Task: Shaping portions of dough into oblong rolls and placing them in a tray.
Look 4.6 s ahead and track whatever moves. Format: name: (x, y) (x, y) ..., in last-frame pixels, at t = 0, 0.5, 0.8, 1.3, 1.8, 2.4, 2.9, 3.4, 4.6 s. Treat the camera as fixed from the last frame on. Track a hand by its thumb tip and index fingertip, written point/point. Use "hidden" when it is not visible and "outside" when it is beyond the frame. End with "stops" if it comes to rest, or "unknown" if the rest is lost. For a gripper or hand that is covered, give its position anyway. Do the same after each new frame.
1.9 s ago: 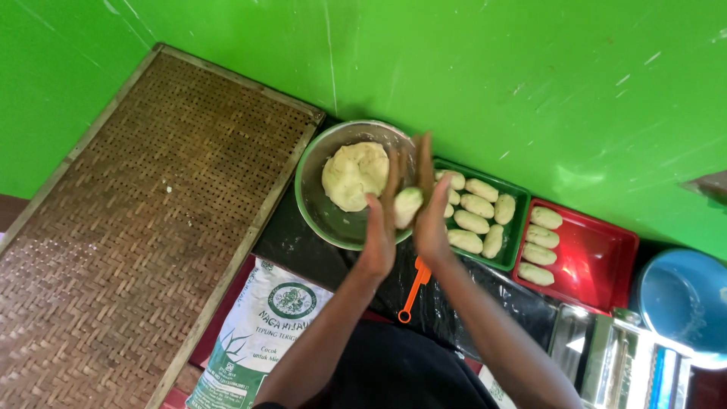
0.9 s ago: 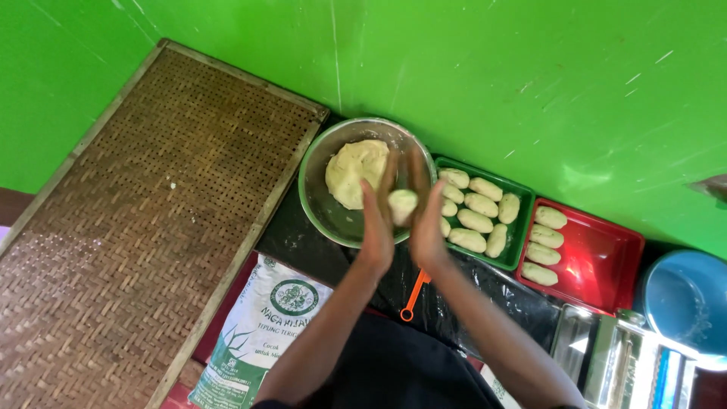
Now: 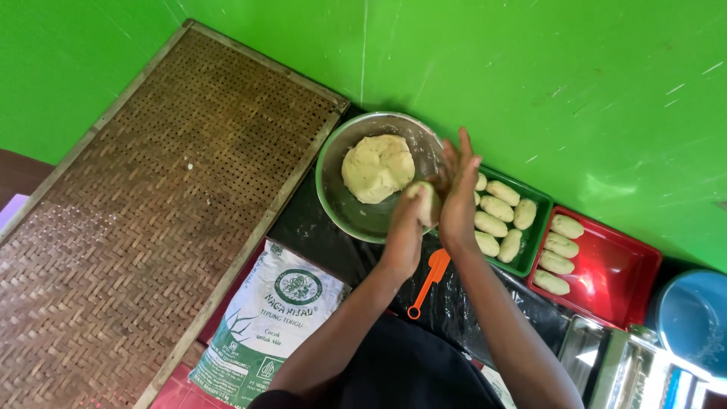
small oblong dough roll: (424, 202) (412, 200) (417, 200) (414, 201) (416, 203) (397, 209) (414, 195) (406, 189) (402, 192)
left hand: (422, 185)/(432, 181) (392, 175)/(410, 177) (403, 179)/(416, 178) (372, 161)/(406, 150) (379, 179)/(404, 161) (358, 168)/(398, 161) (380, 172)/(421, 160) (369, 165)/(407, 162) (372, 167)/(404, 170)
right hand: (482, 157)/(464, 126) (455, 180)/(434, 158) (453, 192)/(434, 165) (444, 199)/(428, 153) (439, 202)/(424, 162) (423, 214)/(413, 174) (517, 159)/(479, 125) (426, 198)/(443, 159) (421, 218)/(424, 211)

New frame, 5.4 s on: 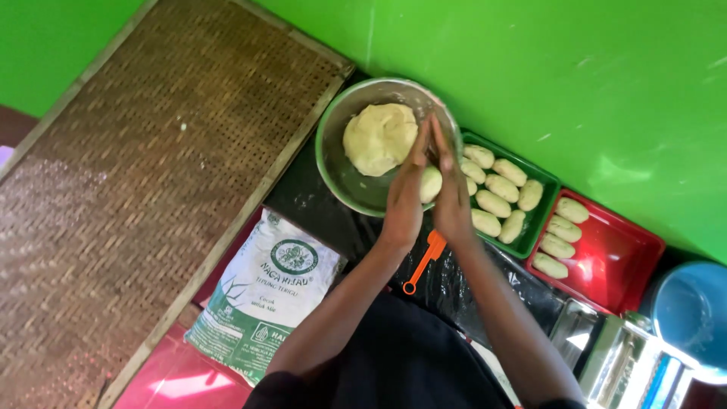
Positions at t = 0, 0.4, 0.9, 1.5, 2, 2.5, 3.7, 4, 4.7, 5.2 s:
small oblong dough roll: (429, 184) (426, 183) (427, 185) (397, 181) (376, 183) (387, 188) (529, 241) (613, 246) (609, 231) (620, 233)
left hand: (420, 156)/(428, 120) (407, 187)/(412, 142) (401, 167)/(417, 145) (359, 147)/(400, 131) (360, 157)/(378, 142) (374, 181)/(382, 183) (509, 232)/(498, 226) (486, 254)/(474, 256) (466, 281)/(464, 286) (457, 284)/(457, 288)
right hand: (435, 175)/(433, 132) (480, 141)/(456, 115) (474, 145)/(455, 118) (446, 157)/(424, 137) (424, 165)/(422, 142) (387, 205)/(397, 180) (518, 258)/(532, 232) (595, 258)/(614, 238) (596, 237)/(603, 218) (592, 242)/(607, 224)

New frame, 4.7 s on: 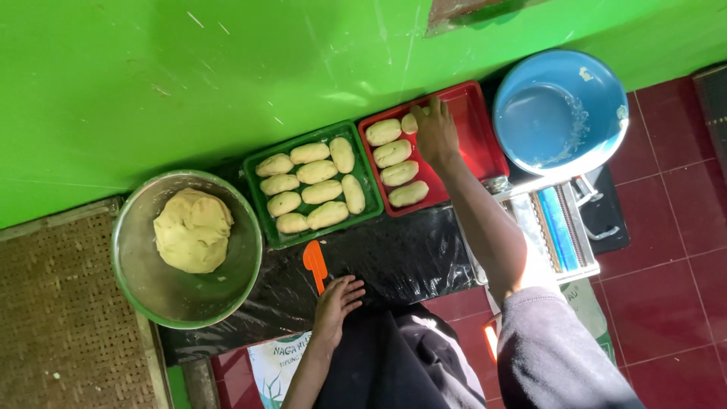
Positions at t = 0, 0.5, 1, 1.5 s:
small oblong dough roll: (419, 120) (418, 124) (417, 123) (397, 126)
left hand: (344, 280)/(355, 277) (344, 284)/(354, 281) (338, 286)/(349, 282) (326, 278)/(342, 273)
right hand: (423, 127)/(413, 107) (415, 144)/(412, 117) (406, 155)/(408, 123) (319, 189)/(309, 173)

